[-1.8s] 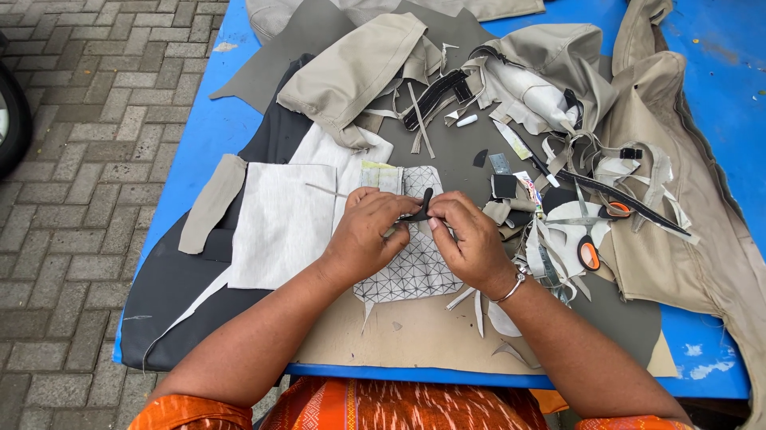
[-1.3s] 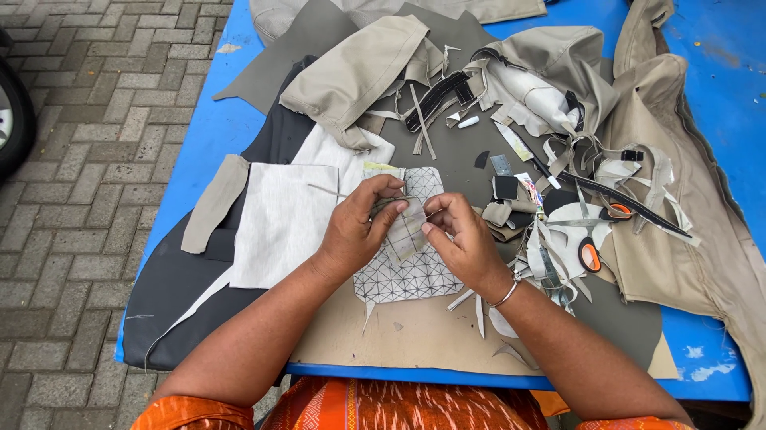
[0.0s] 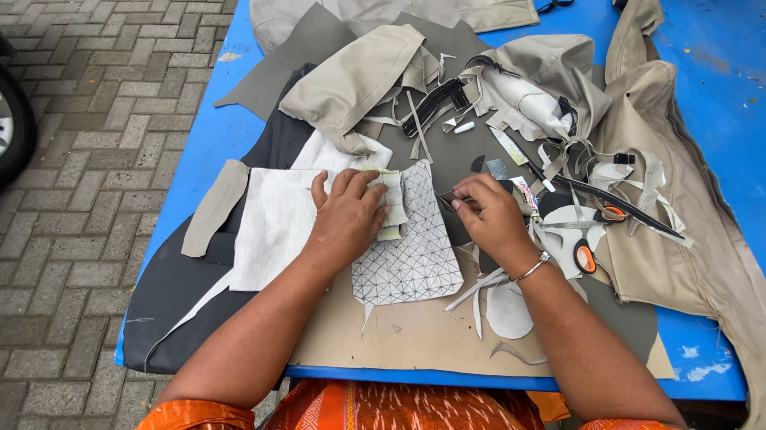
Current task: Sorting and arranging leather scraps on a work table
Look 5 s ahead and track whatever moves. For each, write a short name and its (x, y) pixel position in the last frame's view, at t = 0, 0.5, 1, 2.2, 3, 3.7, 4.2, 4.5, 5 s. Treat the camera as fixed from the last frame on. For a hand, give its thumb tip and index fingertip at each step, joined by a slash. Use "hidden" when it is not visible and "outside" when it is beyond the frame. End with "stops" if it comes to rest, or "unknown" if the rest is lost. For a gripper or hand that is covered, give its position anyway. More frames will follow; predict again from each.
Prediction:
dark leather scrap with pale backing: (391, 198) (380, 184) (380, 184) (380, 184) hidden hidden hidden hidden hidden
wide taupe leather scrap: (452, 205) (409, 211) (422, 219) (429, 230) (390, 201) (384, 203) (388, 199) (387, 198) (393, 199)
black leather strip with white backing: (501, 190) (501, 190) (501, 190) (501, 190) (445, 196) stops
left hand: (383, 207)/(382, 189) (416, 222)/(400, 201) (417, 227)/(405, 204) (422, 238)/(424, 221) (384, 213)/(384, 194) (393, 208)/(375, 166) (389, 221)/(375, 169) (389, 226)/(376, 170) (394, 226)/(392, 190)
right hand: (457, 202)/(457, 197) (426, 222)/(421, 222) (442, 203)/(440, 202) (446, 197)/(440, 206) (455, 205)/(456, 174) (436, 208)/(437, 186) (401, 240)/(404, 206) (402, 242)/(399, 210) (440, 208)/(439, 178)

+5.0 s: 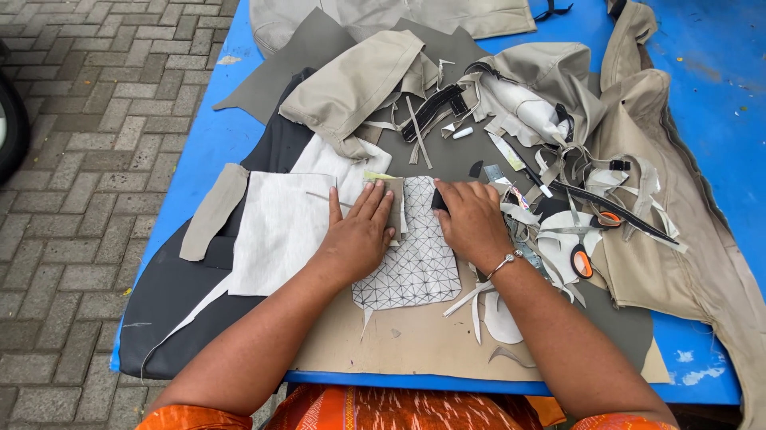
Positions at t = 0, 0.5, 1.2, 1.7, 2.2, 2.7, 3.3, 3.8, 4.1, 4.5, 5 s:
wide taupe leather scrap: (394, 203) (389, 183) (389, 183) (389, 183) (389, 183) (389, 183) (389, 183) (389, 183) (389, 183) (389, 183) hidden
black leather strip with white backing: (439, 198) (415, 212) (400, 239) (400, 238) (394, 201) (386, 205) (395, 214) (383, 190) (383, 190) (383, 190) hidden
taupe leather strip with cream backing: hidden (484, 198) (484, 198) (484, 198) (484, 198) (484, 198) (444, 216) (410, 231) (413, 232) (418, 225) (399, 228)
left hand: (393, 230)/(390, 194) (416, 237)/(411, 207) (398, 213)/(397, 185) (403, 213)/(394, 185) (379, 192)/(369, 168) (386, 199)/(380, 169) (416, 233)/(418, 191) (431, 256)/(424, 212) (423, 249)/(423, 215) (406, 235)/(408, 201) (400, 215)/(403, 184)
right hand: (438, 212)/(437, 183) (418, 223)/(420, 195) (420, 228)/(417, 215) (415, 234)/(421, 228) (404, 201)/(412, 175) (397, 207)/(413, 168) (460, 200)/(446, 179) (421, 223)/(423, 226) (421, 228)/(428, 232) (430, 222)/(433, 221) (426, 218)/(433, 218)

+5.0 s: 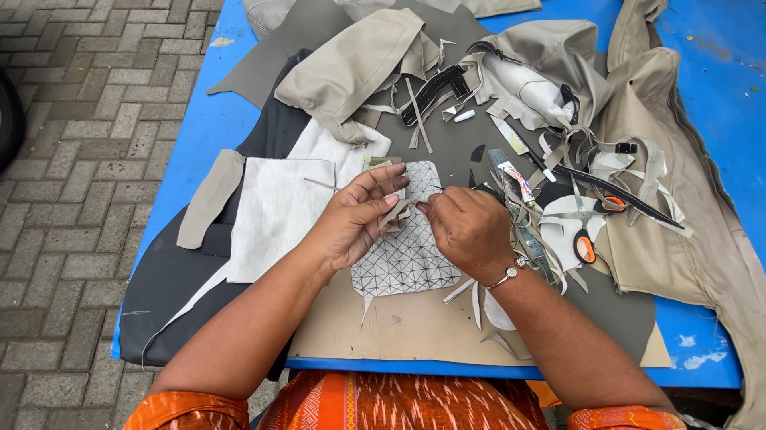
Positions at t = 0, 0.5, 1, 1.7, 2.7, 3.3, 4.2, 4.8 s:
taupe leather strip with cream backing: (397, 213) (390, 183) (385, 182) (376, 161) stops
black leather scrap with grey backing: (486, 190) (486, 190) (486, 190) (433, 209) (414, 203) (411, 203) (411, 203) (420, 188)
left hand: (398, 199)/(402, 167) (383, 181)/(379, 150) (396, 213)/(395, 184) (416, 212)/(418, 193) (417, 224)/(406, 201) (415, 220)/(406, 192) (418, 222)/(412, 191) (407, 208)/(394, 187)
right hand: (425, 203)/(432, 202) (401, 204)/(404, 176) (449, 188)/(446, 154) (433, 210)/(436, 202) (421, 210)/(424, 202) (418, 209)/(422, 206) (419, 205)/(424, 207) (449, 186)/(446, 188)

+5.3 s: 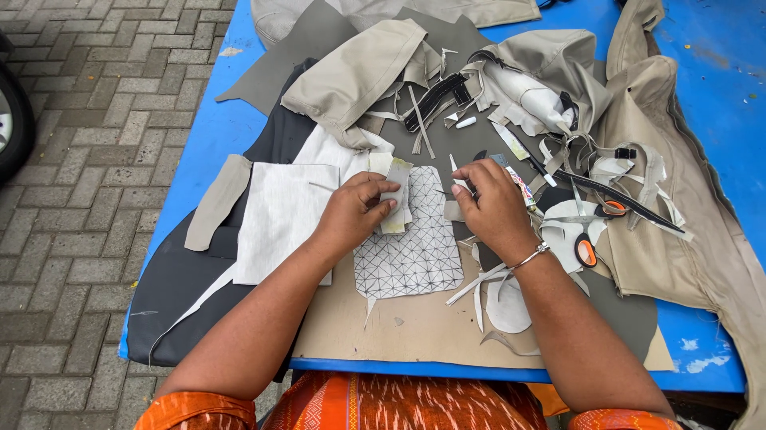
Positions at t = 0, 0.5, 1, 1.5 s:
small folded grey-brown leather scrap: (454, 211) (454, 211) (456, 208) (417, 224)
left hand: (393, 203)/(397, 185) (388, 206)/(388, 187) (391, 206)/(383, 181) (421, 221)/(417, 207)
right hand: (457, 185)/(457, 175) (458, 223)/(452, 201) (460, 218)/(455, 198) (427, 217)/(424, 198)

